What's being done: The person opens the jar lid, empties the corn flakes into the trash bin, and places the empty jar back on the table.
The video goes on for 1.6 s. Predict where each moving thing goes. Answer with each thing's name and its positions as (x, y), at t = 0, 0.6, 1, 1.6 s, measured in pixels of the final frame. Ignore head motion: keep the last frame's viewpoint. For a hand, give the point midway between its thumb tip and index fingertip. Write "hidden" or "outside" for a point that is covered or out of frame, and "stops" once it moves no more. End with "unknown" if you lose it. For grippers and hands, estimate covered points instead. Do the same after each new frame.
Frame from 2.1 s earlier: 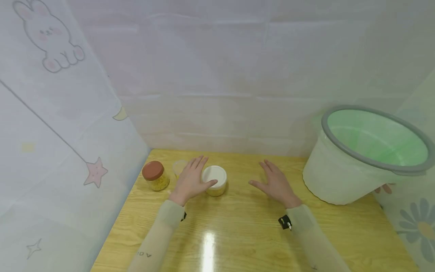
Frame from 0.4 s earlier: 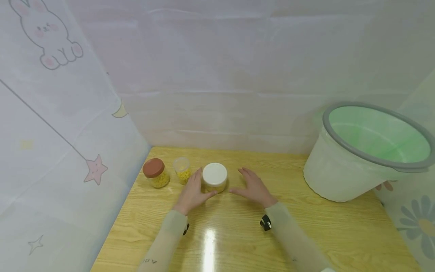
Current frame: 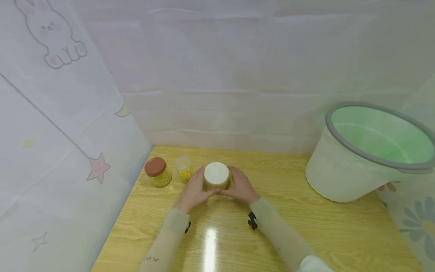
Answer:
white jar lid: (217, 172) (217, 172) (217, 167) (223, 165)
wide clear plastic jar: (217, 183) (218, 182) (218, 178) (225, 177)
left hand: (215, 179) (214, 177) (218, 172) (227, 167)
right hand: (226, 180) (224, 179) (226, 175) (232, 172)

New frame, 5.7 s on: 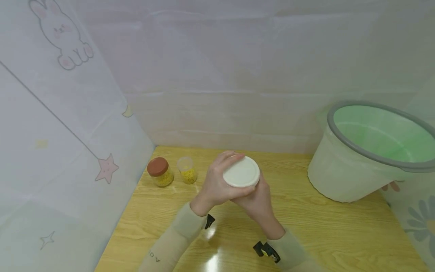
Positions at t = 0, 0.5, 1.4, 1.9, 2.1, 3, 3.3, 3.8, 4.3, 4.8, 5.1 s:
white jar lid: (241, 172) (244, 166) (254, 161) (245, 168) (246, 167) (254, 163) (249, 166) (246, 170) (257, 162) (256, 163) (249, 167)
wide clear plastic jar: (243, 184) (246, 179) (254, 174) (245, 180) (246, 180) (254, 177) (250, 180) (247, 183) (257, 176) (256, 177) (249, 180)
left hand: (254, 173) (253, 167) (248, 167) (250, 170) (250, 172) (243, 168) (246, 169) (251, 171) (251, 177) (245, 172) (248, 170)
right hand: (243, 179) (247, 173) (255, 168) (246, 176) (248, 175) (254, 171) (250, 174) (247, 178) (256, 170) (256, 171) (250, 176)

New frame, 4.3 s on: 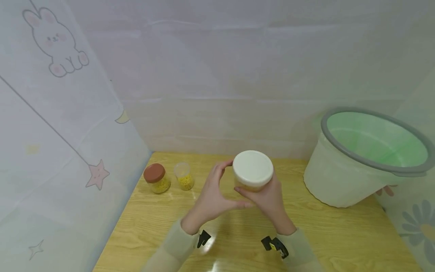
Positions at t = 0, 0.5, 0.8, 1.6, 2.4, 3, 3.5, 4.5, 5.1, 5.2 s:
white jar lid: (253, 167) (251, 168) (245, 172) (245, 174) (243, 179) (243, 182) (245, 180) (241, 185) (233, 174) (231, 173)
wide clear plastic jar: (252, 181) (251, 183) (245, 186) (245, 187) (243, 190) (244, 191) (245, 192) (244, 194) (248, 191) (248, 190)
left hand: (247, 182) (241, 177) (243, 175) (244, 177) (247, 179) (256, 185) (248, 185) (253, 185) (245, 177) (242, 174)
right hand: (252, 176) (252, 176) (246, 181) (247, 181) (244, 186) (243, 188) (247, 187) (240, 192) (242, 191) (244, 190)

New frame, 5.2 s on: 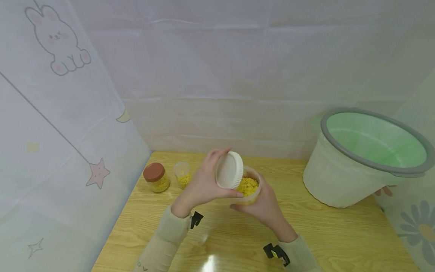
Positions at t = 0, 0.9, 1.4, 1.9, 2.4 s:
white jar lid: (230, 171) (219, 178) stops
wide clear plastic jar: (247, 188) (281, 176) (319, 168) (354, 163) (403, 157)
yellow corn flakes: (247, 186) (281, 176) (317, 170) (352, 165) (403, 162)
left hand: (241, 172) (227, 178) stops
right hand: (243, 188) (281, 177) (317, 170) (353, 162) (408, 156)

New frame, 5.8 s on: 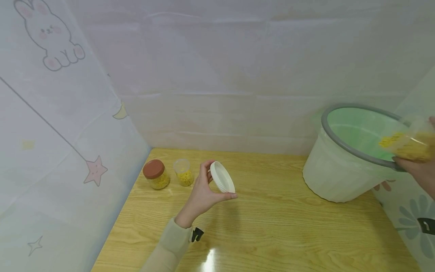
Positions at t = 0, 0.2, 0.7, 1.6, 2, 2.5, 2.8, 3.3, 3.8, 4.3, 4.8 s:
yellow corn flakes: (410, 147) (407, 146) (403, 145) (401, 145) (402, 144) (399, 144) (399, 145) (401, 146) (408, 148) (408, 147) (402, 147)

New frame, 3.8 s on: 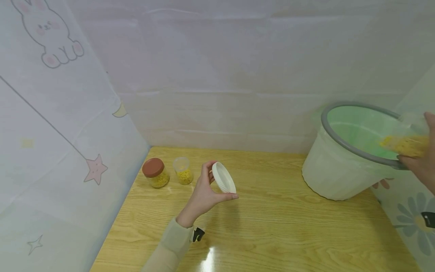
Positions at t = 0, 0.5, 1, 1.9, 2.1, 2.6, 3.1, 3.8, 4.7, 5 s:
wide clear plastic jar: (410, 136) (410, 136) (409, 136) (408, 136) (406, 136) (404, 135) (403, 135) (401, 135) (398, 138) (397, 138)
yellow corn flakes: (406, 146) (407, 146) (401, 145) (400, 146) (399, 146) (398, 148) (392, 147) hidden hidden hidden

